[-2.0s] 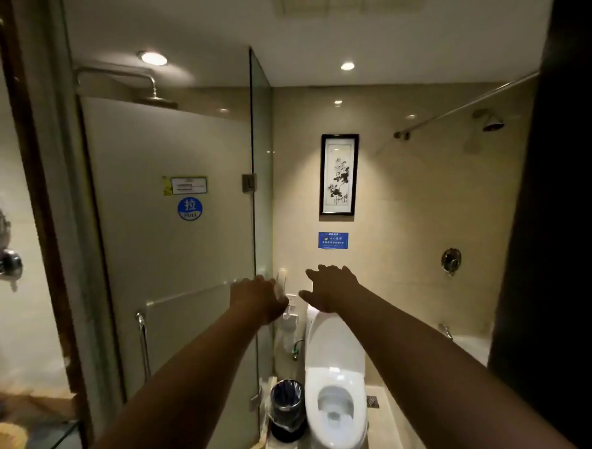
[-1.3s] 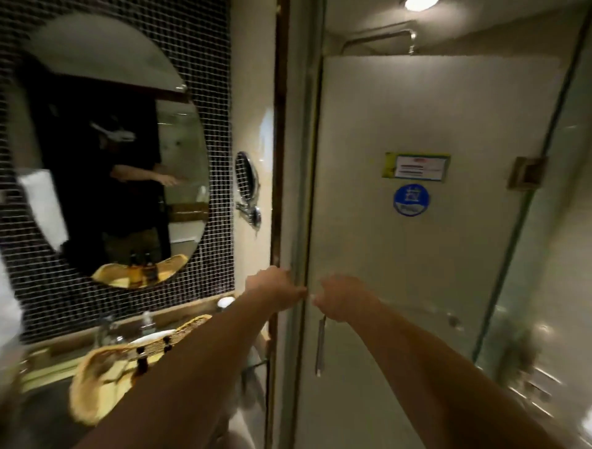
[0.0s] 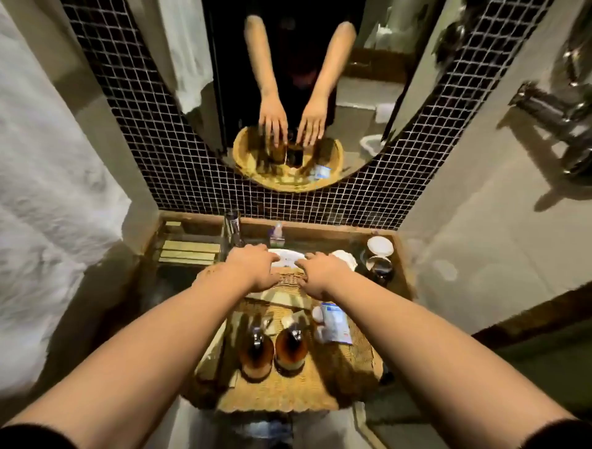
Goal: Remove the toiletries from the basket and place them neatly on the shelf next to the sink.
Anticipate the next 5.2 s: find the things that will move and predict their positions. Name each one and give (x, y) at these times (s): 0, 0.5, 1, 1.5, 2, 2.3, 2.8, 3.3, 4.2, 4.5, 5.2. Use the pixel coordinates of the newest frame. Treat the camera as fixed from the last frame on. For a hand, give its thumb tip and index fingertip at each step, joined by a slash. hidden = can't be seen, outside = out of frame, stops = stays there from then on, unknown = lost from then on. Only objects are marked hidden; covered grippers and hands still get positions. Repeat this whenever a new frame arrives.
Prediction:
long beige toiletry box: (282, 299) (263, 293) (269, 297) (276, 300) (274, 294) (278, 292) (279, 290) (249, 214) (184, 220) (181, 233) (183, 243)
left hand: (284, 275)/(281, 255) (244, 305)/(247, 280) (252, 298)/(253, 283) (258, 311)/(264, 291) (262, 292)/(262, 281) (260, 303)/(262, 281) (258, 302)/(265, 278) (213, 231)/(232, 204) (159, 243)/(167, 213) (177, 256)/(172, 232) (190, 267)/(181, 240)
right hand: (298, 279)/(296, 261) (285, 315)/(270, 307) (287, 310)/(281, 299) (296, 313)/(292, 298) (294, 309)/(288, 293) (299, 306)/(297, 286) (303, 307)/(295, 281) (286, 233)/(263, 212) (213, 240)/(192, 215) (212, 254)/(189, 228) (194, 248)/(195, 241)

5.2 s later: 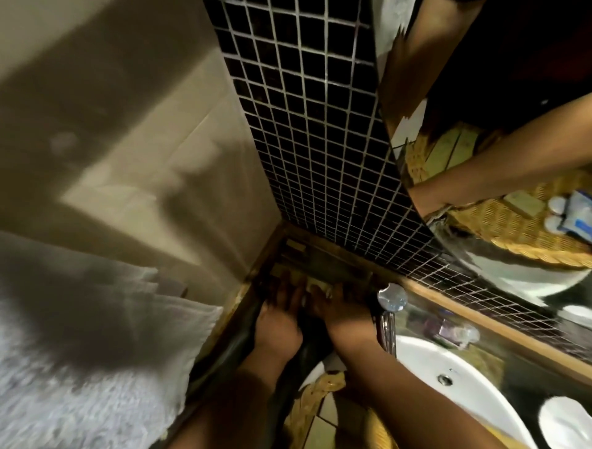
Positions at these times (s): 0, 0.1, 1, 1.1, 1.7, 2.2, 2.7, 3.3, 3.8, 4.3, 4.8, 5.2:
left hand: (302, 319)/(300, 279) (300, 320)/(300, 278) (302, 318)/(302, 280) (301, 318)/(302, 279) (297, 318)/(298, 280) (330, 354)/(339, 308) outside/(480, 432) outside outside outside/(423, 428) outside/(422, 435) outside/(413, 432)
right hand: (314, 301)/(318, 282) (320, 303)/(316, 280) (323, 311)/(319, 305) (323, 318)/(322, 322) (323, 318)/(320, 280) (375, 378)/(388, 320) outside outside outside outside/(456, 442) outside/(454, 442) outside

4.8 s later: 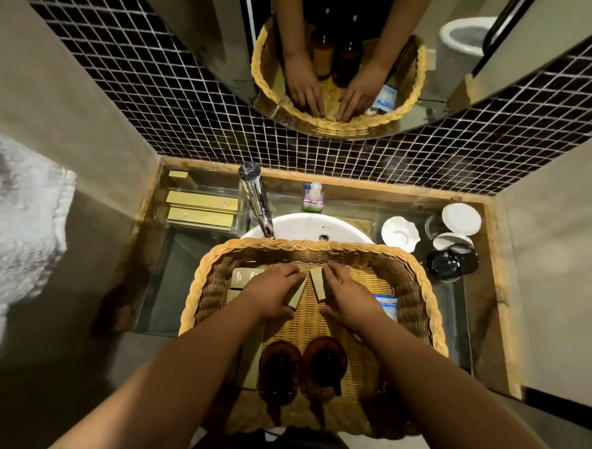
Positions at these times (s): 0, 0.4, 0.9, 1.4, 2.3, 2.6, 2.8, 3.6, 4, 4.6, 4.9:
small beige rectangular box: (296, 292) (294, 293) (292, 268) (220, 201) (181, 183) (187, 191) hidden hidden hidden hidden hidden
small beige square box: (318, 283) (314, 297) (314, 269) (239, 207) (195, 180) (195, 180) hidden hidden hidden hidden hidden
left hand: (295, 311)/(305, 268) (294, 310)/(298, 268) (293, 280)/(300, 234) (223, 225)/(233, 182) (183, 187)/(182, 172) (180, 190)/(178, 184) (180, 192)/(180, 176) (196, 205)/(189, 185) (196, 219)/(193, 197) (191, 222)/(192, 213) (199, 236)/(188, 207)
right hand: (321, 305)/(325, 261) (316, 314)/(317, 277) (316, 284)/(309, 247) (264, 218)/(239, 184) (212, 197)/(199, 179) (213, 191)/(204, 170) (210, 186)/(201, 174) (200, 182)/(196, 174) (218, 204)/(199, 172) (192, 209)/(178, 184) (194, 214)/(186, 186)

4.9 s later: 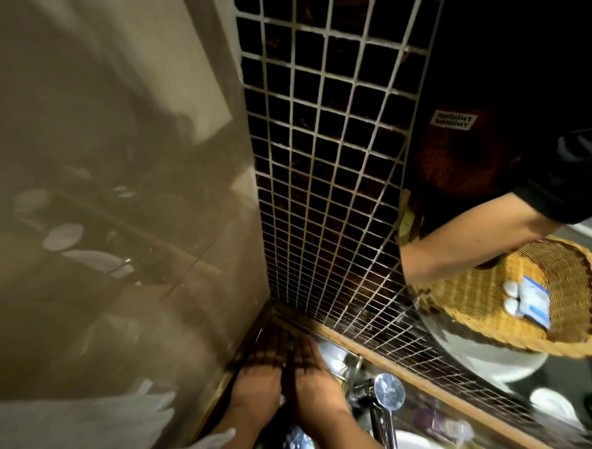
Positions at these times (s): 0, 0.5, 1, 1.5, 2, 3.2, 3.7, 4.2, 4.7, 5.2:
small glossy beige box: outside outside outside outside outside outside outside (294, 358) (293, 350) (292, 348)
left hand: (282, 420)/(278, 365) (292, 405)/(293, 358) outside outside outside outside outside (288, 364)/(283, 339) (283, 382)/(285, 349) (280, 391)/(286, 354)
right hand: (286, 386)/(287, 344) (314, 400)/(316, 349) outside/(384, 439) outside outside outside outside (299, 371)/(306, 347) (305, 349)/(306, 332) (296, 385)/(299, 358)

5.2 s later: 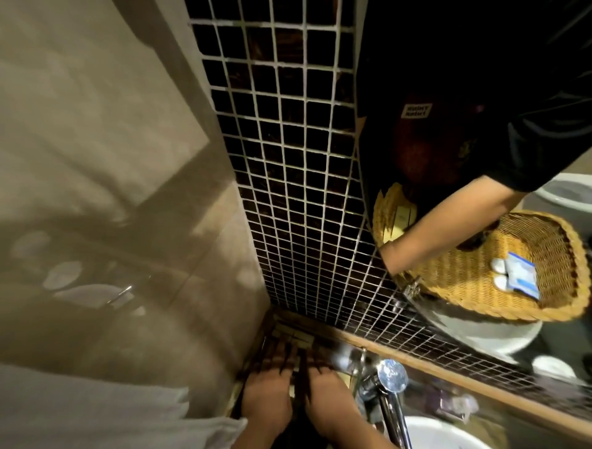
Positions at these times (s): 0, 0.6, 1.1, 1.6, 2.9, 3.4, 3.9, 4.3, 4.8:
small glossy beige box: (298, 350) hidden hidden (283, 333) stops
blue and white sachet: hidden hidden hidden hidden outside outside outside outside (340, 399)
left hand: (291, 393)/(293, 357) (297, 400)/(295, 370) (294, 384)/(298, 343) (352, 445)/(358, 390) outside outside outside outside (318, 394)/(316, 364)
right hand: (306, 385)/(306, 360) (296, 380)/(302, 340) (306, 389)/(305, 342) outside/(402, 400) outside outside outside outside (351, 404)/(348, 379)

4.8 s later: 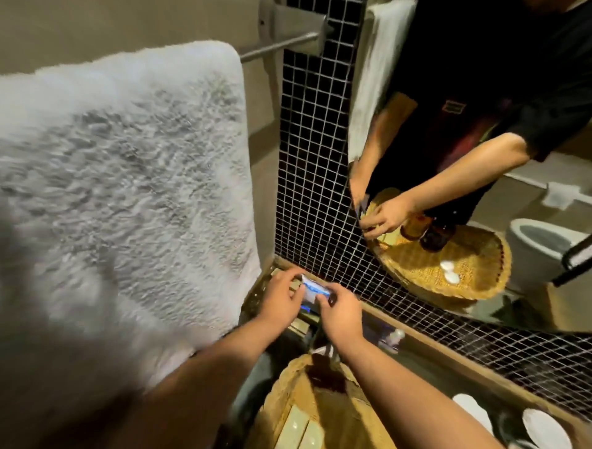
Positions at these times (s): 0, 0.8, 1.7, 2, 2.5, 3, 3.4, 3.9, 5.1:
long flat beige packet: (293, 429) (293, 429) (293, 429) (293, 429) (293, 429) (293, 429) (293, 429) hidden (296, 417)
long flat beige packet: (313, 436) (313, 436) (313, 436) (313, 436) (313, 436) (313, 436) (313, 436) (313, 436) outside
left hand: (300, 290)/(303, 274) (301, 294)/(302, 282) (304, 311)/(308, 285) (306, 322)/(313, 290) (292, 318)/(297, 289) (322, 343)/(324, 312) (333, 416)/(336, 373) outside/(317, 441) outside/(302, 432)
right hand: (320, 296)/(321, 285) (314, 300)/(320, 281) (318, 326)/(325, 292) (315, 314)/(322, 294) (310, 317)/(313, 292) (337, 367)/(339, 323) (359, 432)/(352, 374) outside/(339, 419) outside

